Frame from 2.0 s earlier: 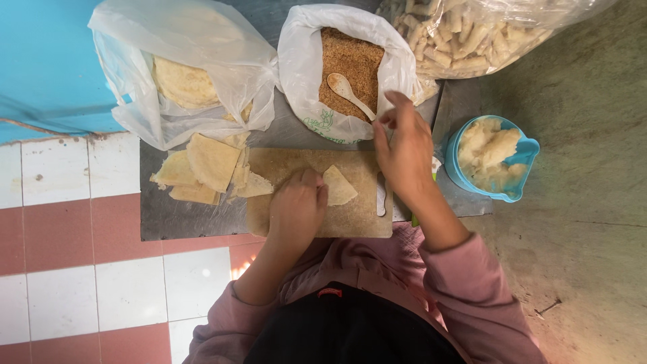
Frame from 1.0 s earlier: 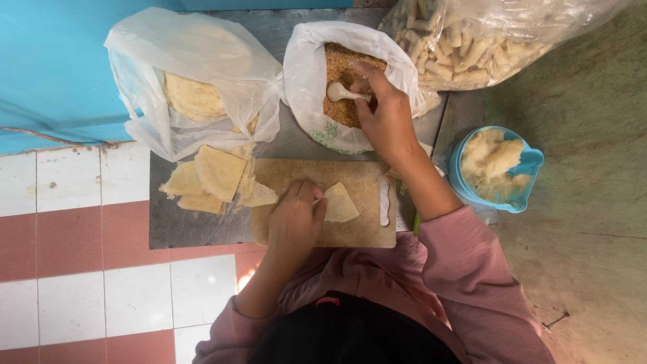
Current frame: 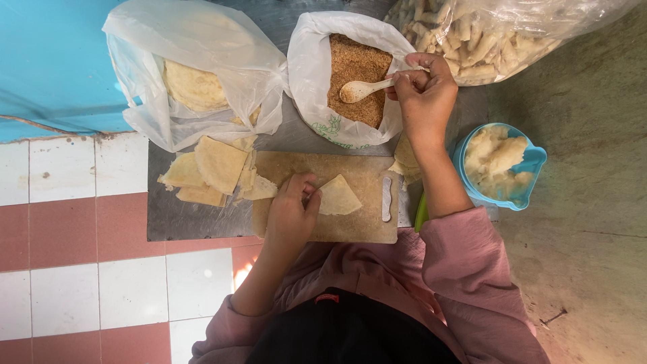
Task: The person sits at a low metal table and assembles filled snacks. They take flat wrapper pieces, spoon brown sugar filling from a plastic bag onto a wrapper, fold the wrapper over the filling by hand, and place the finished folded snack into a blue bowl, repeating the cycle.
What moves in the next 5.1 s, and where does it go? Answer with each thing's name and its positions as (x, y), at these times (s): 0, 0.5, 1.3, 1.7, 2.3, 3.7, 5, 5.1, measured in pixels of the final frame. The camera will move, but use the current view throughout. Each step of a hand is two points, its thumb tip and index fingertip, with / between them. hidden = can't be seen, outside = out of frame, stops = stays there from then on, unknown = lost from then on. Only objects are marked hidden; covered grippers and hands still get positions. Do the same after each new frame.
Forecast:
cream plastic spoon: (372, 87) (365, 173) (369, 145) (376, 116) stops
left hand: (319, 194)/(314, 178) (316, 199)/(311, 180) (327, 202)/(323, 177) (327, 206)/(327, 184) (327, 210)/(329, 200) (331, 209)/(334, 198) (326, 213)/(330, 206) (325, 214)/(329, 207)
right hand: (399, 74)/(408, 60) (399, 160)/(404, 140) (392, 147)/(397, 138) (383, 160)/(381, 126) (356, 209)/(365, 168) (346, 208)/(351, 166) (347, 218)/(343, 189) (350, 222)/(340, 201)

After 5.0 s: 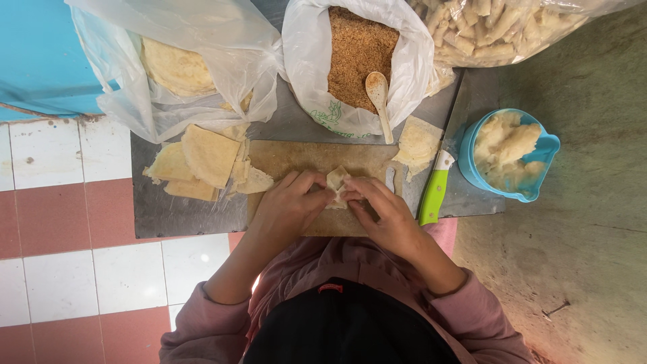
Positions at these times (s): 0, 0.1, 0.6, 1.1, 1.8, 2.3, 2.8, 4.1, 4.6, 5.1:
left hand: (327, 203)/(331, 196) (325, 204)/(330, 196) (325, 209)/(333, 196) (325, 208)/(332, 199) (322, 206)/(325, 200) (328, 203)/(333, 194) (331, 189)/(330, 184) (327, 192)/(332, 184) (330, 192)/(326, 181) (322, 192)/(333, 176)
right hand: (349, 208)/(345, 179) (352, 212)/(342, 191) (357, 204)/(362, 170) (343, 197)/(354, 162) (351, 220)/(335, 198) (344, 197)/(360, 157) (340, 194)/(355, 151) (346, 187)/(356, 158) (340, 192)/(343, 166) (340, 189)/(347, 158)

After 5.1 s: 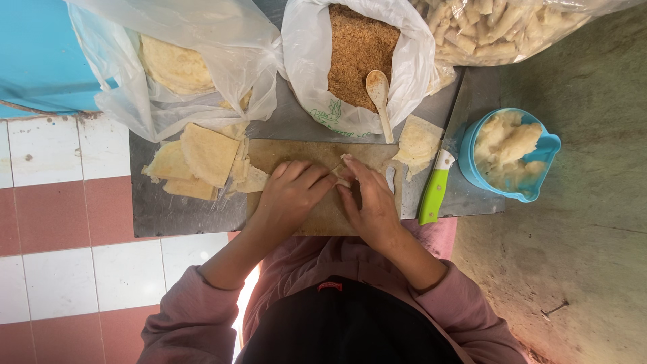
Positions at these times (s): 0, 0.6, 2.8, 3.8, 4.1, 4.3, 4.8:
thin stack of pastry wrapper pieces: (419, 144) (419, 144) (419, 144) (339, 157) (324, 154) (335, 159) (336, 170)
torn pastry wrapper scrap: hidden hidden hidden (381, 134) (433, 109) (425, 110) (425, 110)
left hand: (321, 192)/(332, 176) (326, 192)/(332, 163) (296, 166)/(273, 136) (335, 152)/(345, 142) (318, 151)/(321, 148) (323, 156)/(322, 149) (326, 161)/(328, 154)
right hand: (340, 189)/(347, 158) (342, 185)/(350, 148) (537, 19)/outside (392, 134)/(413, 86) (432, 139)/(431, 85) (388, 152)/(395, 126) (350, 166)/(357, 130)

